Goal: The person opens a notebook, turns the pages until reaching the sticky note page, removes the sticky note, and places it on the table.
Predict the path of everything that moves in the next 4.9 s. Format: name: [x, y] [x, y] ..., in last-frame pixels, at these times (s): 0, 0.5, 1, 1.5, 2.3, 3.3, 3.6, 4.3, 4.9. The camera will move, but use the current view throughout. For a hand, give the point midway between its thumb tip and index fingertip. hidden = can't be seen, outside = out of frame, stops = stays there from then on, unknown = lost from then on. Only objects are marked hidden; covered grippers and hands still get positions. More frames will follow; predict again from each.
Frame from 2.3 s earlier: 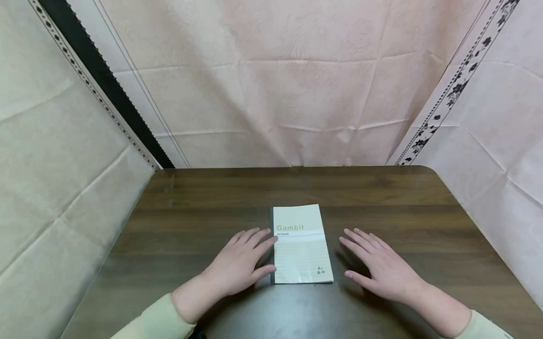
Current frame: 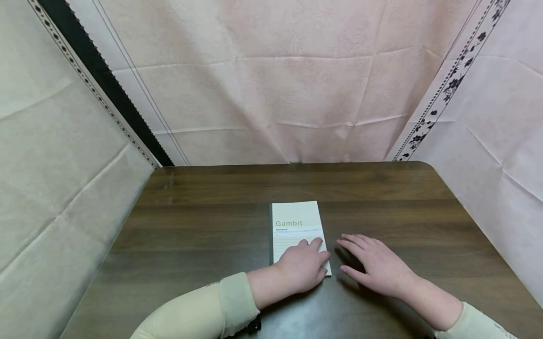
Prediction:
pale green lined notebook: [299, 235] [299, 236] [299, 236] [298, 233] [299, 234] [289, 238] [284, 237] [278, 236] [279, 234]
left hand: [325, 266] [327, 269] [322, 260] [317, 251] [300, 243] [254, 241] [246, 244] [269, 265] [281, 264]
right hand: [338, 254] [335, 257] [332, 259] [326, 261] [324, 263] stops

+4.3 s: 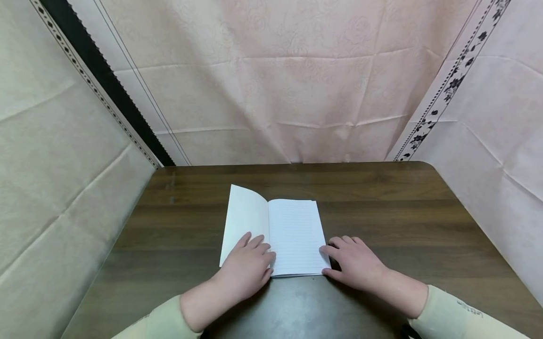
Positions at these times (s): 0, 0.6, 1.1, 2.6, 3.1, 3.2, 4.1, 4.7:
left hand: [269, 265] [281, 263] [281, 263] [284, 236] [263, 232] [259, 236] [273, 261] [281, 259]

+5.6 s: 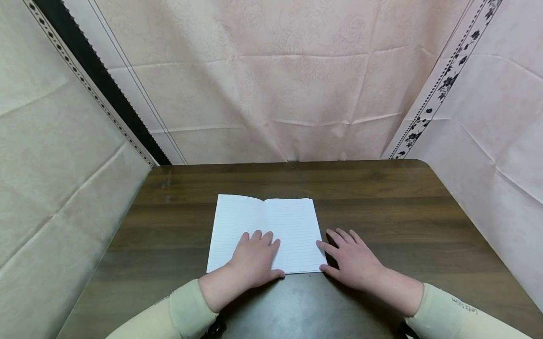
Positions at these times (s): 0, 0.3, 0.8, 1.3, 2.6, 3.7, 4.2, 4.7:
left hand: [279, 258] [279, 259] [279, 257] [278, 263] [268, 231] [252, 241] [260, 255] [273, 254]

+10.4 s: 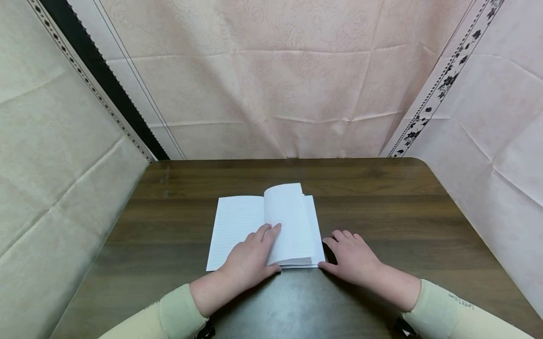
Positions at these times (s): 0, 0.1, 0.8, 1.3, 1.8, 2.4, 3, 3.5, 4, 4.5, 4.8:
left hand: [278, 246] [278, 246] [279, 247] [278, 247] [276, 244] [264, 235] [248, 236] [250, 250] [252, 255] [260, 254] [262, 253]

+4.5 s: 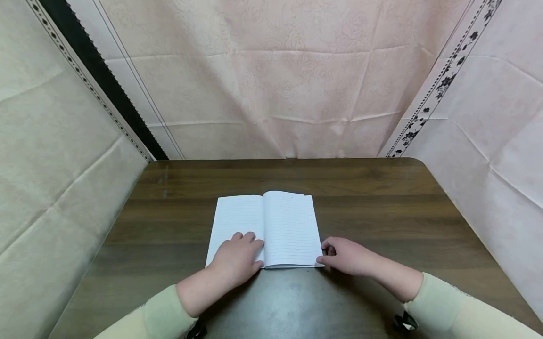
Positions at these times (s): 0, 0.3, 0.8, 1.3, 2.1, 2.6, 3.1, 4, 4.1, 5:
left hand: [259, 254] [261, 253] [264, 252] [269, 250] [272, 249] [272, 247] [249, 234] [215, 231] [216, 233] [217, 236]
right hand: [317, 256] [320, 249] [321, 246] [322, 247] [323, 249] [325, 255] [322, 252] [320, 245] [318, 246] [309, 251]

